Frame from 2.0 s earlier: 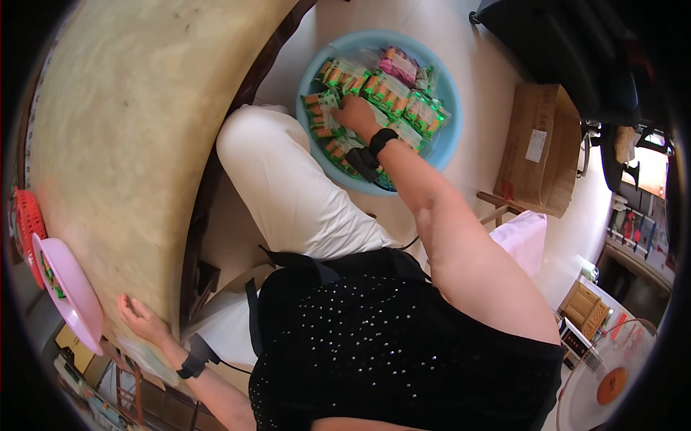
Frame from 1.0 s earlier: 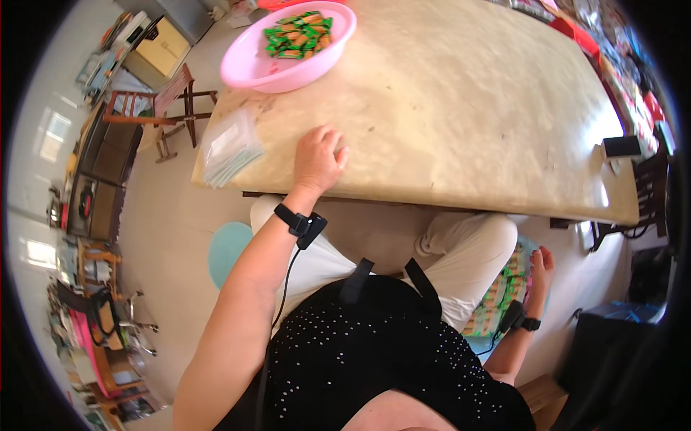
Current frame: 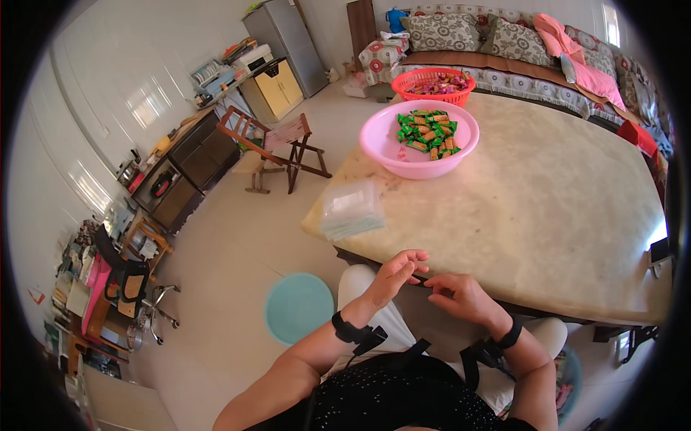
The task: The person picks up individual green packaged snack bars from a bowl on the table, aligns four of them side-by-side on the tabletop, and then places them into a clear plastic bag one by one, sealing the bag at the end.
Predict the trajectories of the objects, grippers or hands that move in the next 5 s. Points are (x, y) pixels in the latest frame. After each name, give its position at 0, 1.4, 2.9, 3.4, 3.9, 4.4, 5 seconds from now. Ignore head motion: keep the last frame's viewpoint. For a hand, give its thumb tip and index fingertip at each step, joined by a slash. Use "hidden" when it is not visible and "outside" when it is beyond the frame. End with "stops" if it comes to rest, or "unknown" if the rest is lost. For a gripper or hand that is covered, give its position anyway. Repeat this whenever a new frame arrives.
left hand: (413, 263)/(426, 256) (424, 241)/(443, 242) (442, 245)/(453, 248) (431, 238)/(428, 218) (432, 237)/(427, 218) (435, 241)/(431, 221) (435, 243)/(431, 222)
right hand: (433, 299)/(430, 284) (440, 287)/(441, 283) (455, 282)/(450, 279) (477, 264)/(480, 264) (388, 296)/(366, 291) (292, 258)/(256, 271) (347, 275)/(328, 277)

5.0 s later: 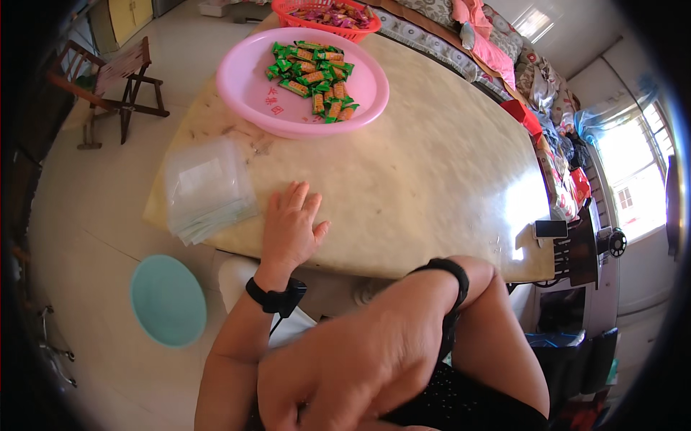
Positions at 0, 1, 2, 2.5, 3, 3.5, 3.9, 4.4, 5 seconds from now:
green wrapped snack bar: hidden (338, 91) (354, 97) (342, 185) (330, 180) stops
green wrapped snack bar: hidden hidden hidden (337, 111) (337, 111) (333, 116) (330, 106) (368, 143) (344, 186)
left hand: (322, 222)/(315, 196) (322, 227)/(315, 202) (317, 216)/(312, 197) (320, 218)/(321, 194) (328, 234)/(332, 200) (325, 230)/(325, 200) (323, 227)/(323, 198) (319, 220)/(325, 187) (325, 228)/(331, 195)
right hand: (339, 423)/outside (332, 75)/(331, 75) (368, 92)/(367, 91) (352, 173)/(346, 174) (350, 102)/(343, 97) (338, 117)/(326, 111) (333, 112)/(332, 101) (361, 146)/(365, 136) (356, 149)/(360, 153)

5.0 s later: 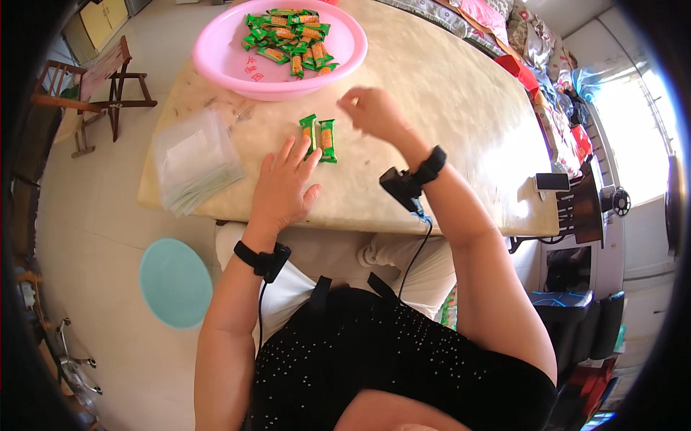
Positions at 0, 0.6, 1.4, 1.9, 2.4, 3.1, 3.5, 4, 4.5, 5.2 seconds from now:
green wrapped snack bar: (327, 69) (323, 81) (342, 50) (358, 143) (347, 140) stops
green wrapped snack bar: hidden hidden hidden hidden hidden hidden hidden hidden (310, 35) (387, 127)
left hand: (314, 185)/(317, 151) (312, 189)/(309, 157) (313, 180)/(309, 152) (307, 176)/(305, 146) (307, 172)/(303, 136) (332, 179)/(333, 140) (355, 194)/(353, 157) unknown
right hand: (337, 103)/(343, 108) (335, 72)/(321, 66) (363, 49)/(354, 44) (356, 124)/(352, 123) (348, 152)/(348, 127) (346, 127)/(350, 109) (339, 49)/(339, 45) (306, 52)/(317, 54) (308, 26)/(322, 34) (384, 123)/(395, 117)

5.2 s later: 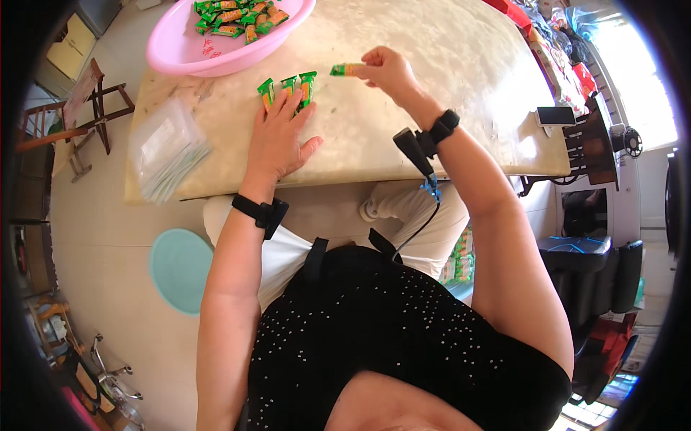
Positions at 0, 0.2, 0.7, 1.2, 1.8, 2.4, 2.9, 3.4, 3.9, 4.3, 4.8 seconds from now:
green wrapped snack bar: (348, 70) (352, 93) (321, 97) stops
green wrapped snack bar: hidden hidden (271, 28) (271, 28) (249, 16) (349, 67) (337, 93) stops
green wrapped snack bar: (250, 33) (250, 33) (250, 33) (250, 33) (250, 33) (250, 33) (250, 33) (250, 33) (250, 33) (252, 33) (306, 33)
left hand: (315, 139)/(311, 105) (311, 138)/(309, 105) (317, 140)/(313, 106) (327, 144)/(315, 108) (326, 146)/(315, 109) (316, 138)/(309, 104) (313, 136)/(308, 103) (321, 142)/(313, 107) (326, 146)/(314, 109) (334, 146)/(323, 110) (320, 141)/(311, 106)
right hand: (347, 68)/(361, 60) (349, 94)/(359, 84) (322, 63)/(332, 57) (263, 24)/(275, 26) (269, 29)/(254, 31) (344, 52)/(332, 45) (349, 76)/(347, 65) (327, 41)/(322, 32) (230, 32)/(238, 32) (242, 35)/(253, 38) (322, 39)/(327, 35)

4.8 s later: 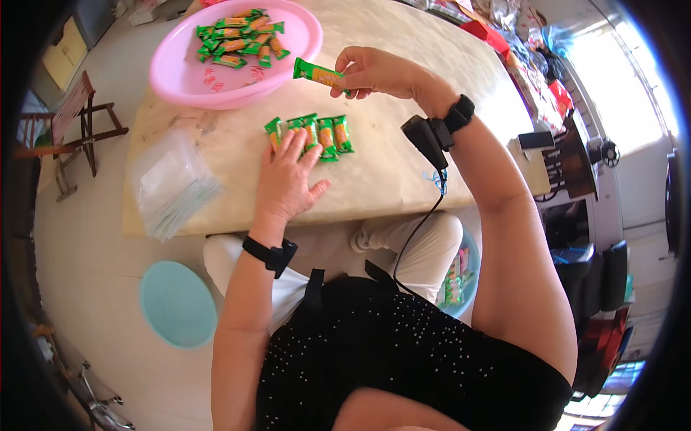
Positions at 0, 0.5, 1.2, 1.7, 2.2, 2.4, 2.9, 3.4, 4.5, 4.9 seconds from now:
green wrapped snack bar: (322, 75) (365, 129) stops
left hand: (324, 181)/(316, 146) (313, 178)/(312, 143) (305, 174)/(305, 128) (299, 170)/(292, 127) (300, 172)/(291, 125) (299, 170)/(298, 124) (304, 167)/(304, 124) (312, 165)/(314, 119) unknown
right hand: (334, 82)/(337, 77) (362, 130)/(364, 131) (377, 137)/(377, 136) (372, 141)/(373, 136) (370, 146)/(369, 137) stops

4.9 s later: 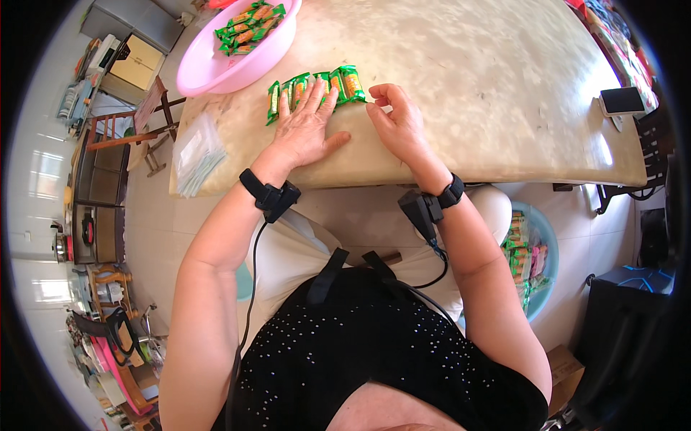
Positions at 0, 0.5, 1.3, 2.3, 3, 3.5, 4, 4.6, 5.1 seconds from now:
green wrapped snack bar: (273, 102) (273, 102) (273, 102) (273, 102) (273, 102) (273, 102) (273, 94) (287, 82) (278, 93)
green wrapped snack bar: (286, 95) (286, 95) (286, 95) (286, 95) (286, 95) (286, 95) (291, 88) (299, 80) (290, 91)
green wrapped snack bar: (277, 26) (277, 26) (277, 26) (263, 24) (376, 74) (366, 77) (366, 70) (360, 67) (360, 78)
right hand: (367, 104)/(373, 93) (375, 106)/(376, 95) (267, 26)/(277, 23) (270, 9)/(266, 9) (390, 99)/(380, 91) (360, 110)/(354, 79) (334, 121)/(329, 88) (354, 108)/(352, 73) (363, 136)/(363, 130)

